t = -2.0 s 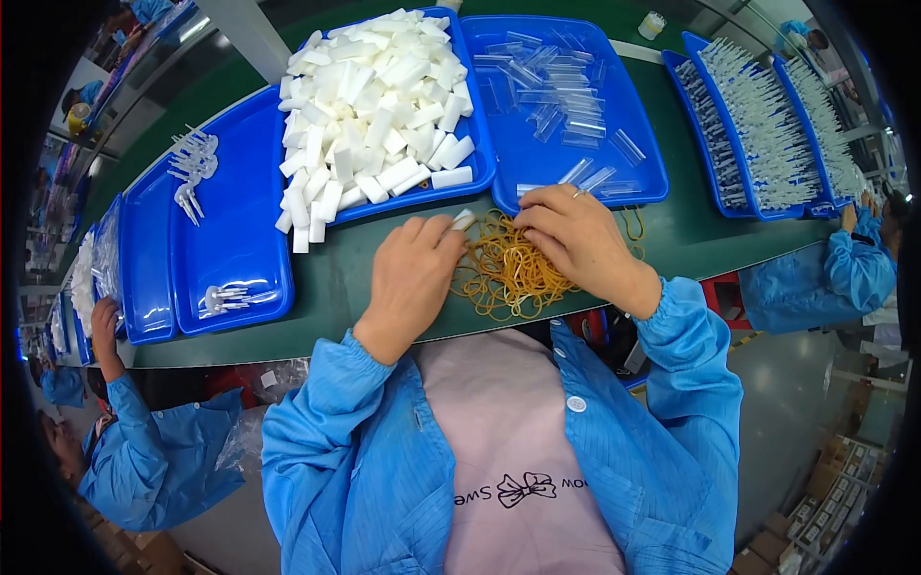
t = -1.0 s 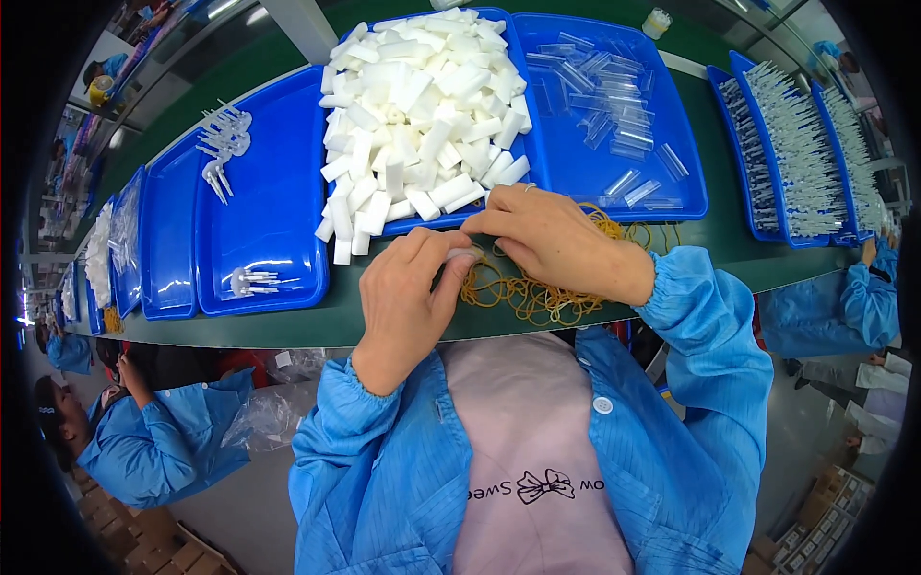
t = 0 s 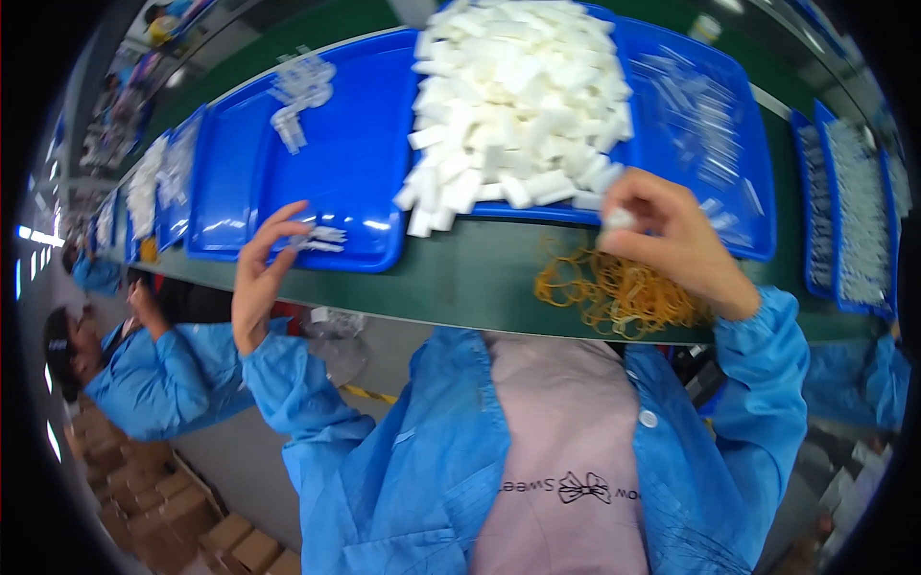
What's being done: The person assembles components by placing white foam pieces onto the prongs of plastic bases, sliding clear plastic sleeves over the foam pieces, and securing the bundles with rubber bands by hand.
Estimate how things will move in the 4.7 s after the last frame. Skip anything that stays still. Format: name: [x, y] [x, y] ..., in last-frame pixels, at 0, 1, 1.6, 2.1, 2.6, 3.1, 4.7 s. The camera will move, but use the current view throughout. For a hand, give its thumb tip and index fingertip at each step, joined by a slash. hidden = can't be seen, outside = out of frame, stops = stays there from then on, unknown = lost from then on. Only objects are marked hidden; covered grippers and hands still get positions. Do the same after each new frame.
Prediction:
plastic base with prongs: [307, 237] [436, 295] [550, 336] [562, 336] [536, 301] [518, 287] [553, 310]
white foam piece: [619, 220] [653, 247] [651, 248] [621, 316] [570, 272] [549, 255] hidden
white foam piece: [590, 200] [590, 200] [590, 200] [590, 200] [594, 202] [592, 207] [580, 287]
left hand: [295, 255]/[308, 231] [432, 302]/[413, 278] [551, 345]/[557, 317] [575, 350]/[573, 301] [540, 314]/[535, 275] [523, 294]/[518, 264] [556, 306]/[534, 255]
right hand: [603, 245]/[609, 221] [682, 218]/[657, 207] [680, 223]/[653, 212] [644, 291]/[633, 285] [617, 214]/[614, 194] [588, 213]/[588, 199] [596, 259]/[591, 249]

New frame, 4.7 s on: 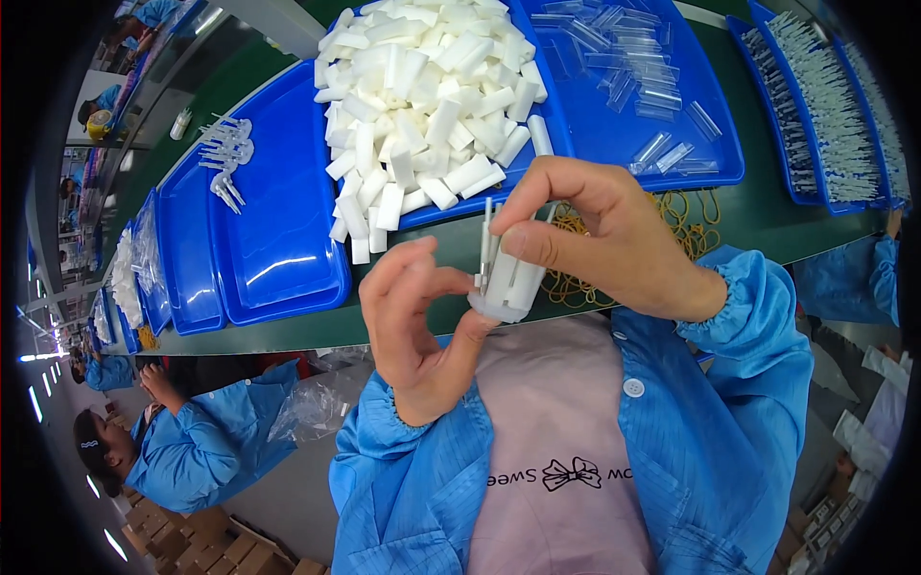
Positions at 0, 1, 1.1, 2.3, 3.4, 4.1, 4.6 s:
plastic base with prongs: [498, 305] [415, 296] [422, 297] [469, 293] [447, 274] [443, 288] [482, 295]
white foam piece: [515, 276] [432, 252] [440, 252] [499, 268] hidden hidden hidden
white foam piece: hidden [418, 159] [421, 159] [467, 262] [455, 234] [451, 248] [501, 261]
left hand: [492, 303]/[445, 262] [404, 300]/[398, 287] [407, 299]/[401, 285] [461, 296]/[441, 273] [436, 280]/[419, 261] [437, 293]/[421, 271] [475, 300]/[472, 284]
right hand: [509, 248]/[506, 237] [409, 129]/[404, 149] [411, 130]/[405, 151] [479, 251]/[472, 235] [534, 142]/[525, 140] [526, 142]/[517, 133] [488, 155]/[480, 154]

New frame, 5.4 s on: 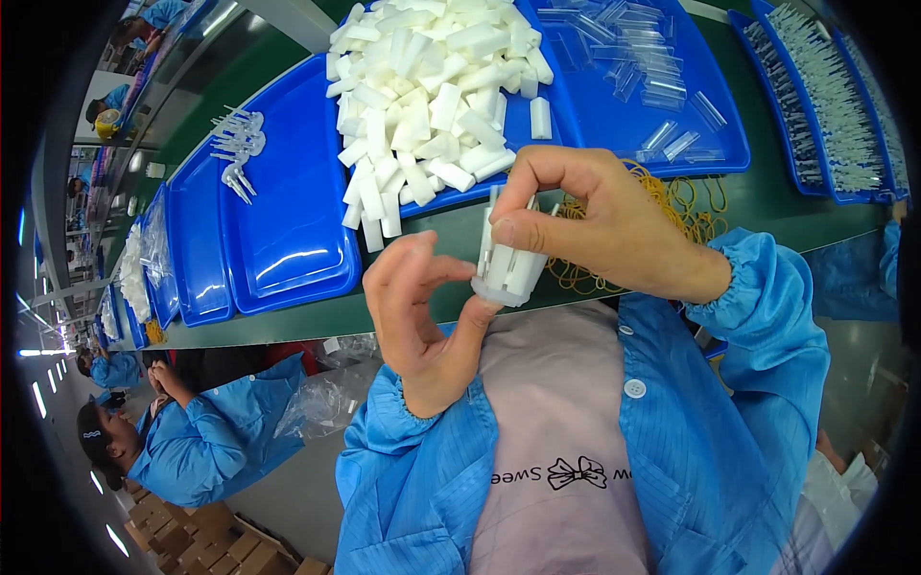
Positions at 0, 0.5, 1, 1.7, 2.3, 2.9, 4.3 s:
plastic base with prongs: [499, 292] [470, 261] [471, 262] [509, 283] [516, 301] [515, 278] [501, 260]
white foam piece: [509, 264] [483, 224] [484, 223] [540, 253] hidden hidden hidden
white foam piece: hidden hidden hidden [529, 212] [525, 276] [524, 266] [519, 248]
left hand: [500, 291]/[451, 250] [459, 263]/[447, 246] [455, 265]/[445, 249] [490, 313]/[509, 282] [500, 304]/[495, 294] [543, 313]/[498, 208] [511, 252]/[483, 188]
right hand: [499, 235]/[514, 235] [473, 104]/[455, 97] [486, 134]/[473, 127] [531, 197]/[528, 193] [535, 257]/[539, 244] [514, 259]/[498, 221] [600, 197]/[570, 121]

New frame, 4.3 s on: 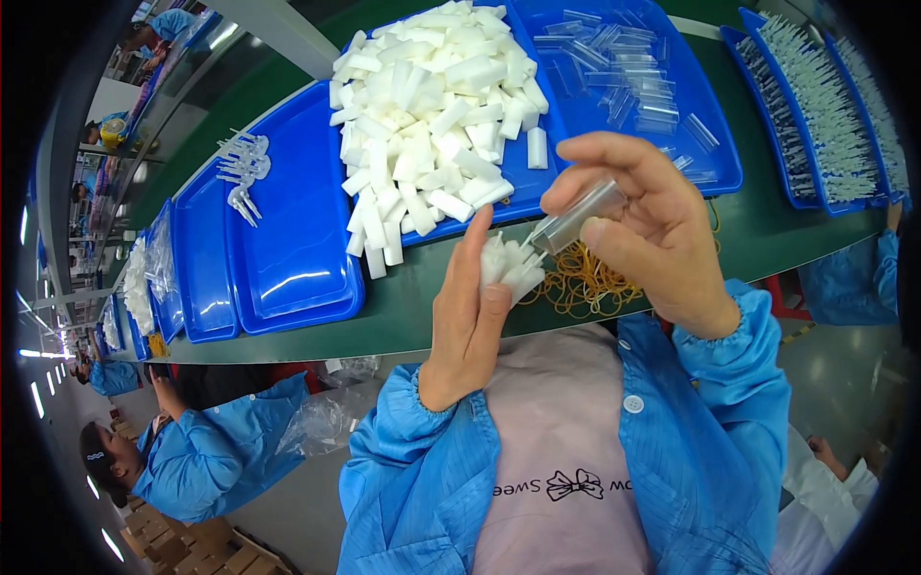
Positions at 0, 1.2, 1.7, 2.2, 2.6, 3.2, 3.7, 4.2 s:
plastic base with prongs: [498, 287] [496, 295] [482, 300] [446, 275] [423, 283] [482, 297] [477, 311] [486, 301]
white foam piece: [515, 276] [526, 280] [518, 288] [473, 259] [448, 266] [519, 282] [513, 294] [523, 289]
clear plastic sleeve: [578, 217] [568, 274] [567, 291] hidden hidden hidden hidden hidden
clear plastic sleeve: hidden hidden hidden hidden [707, 131] [621, 247] [590, 275] [583, 274]
left hand: [508, 280]/[481, 217] [536, 307]/[512, 250] [533, 314]/[523, 267] [475, 278]/[461, 239] [447, 284]/[430, 243] [526, 310]/[513, 260] [530, 318]/[519, 276] [537, 312]/[524, 264]
right hand: [590, 230]/[562, 157] [594, 282]/[607, 202] [579, 310]/[632, 211] [683, 142]/[667, 121] [701, 147]/[681, 137] [640, 243]/[636, 202] [610, 285]/[620, 235] [600, 279]/[605, 235]

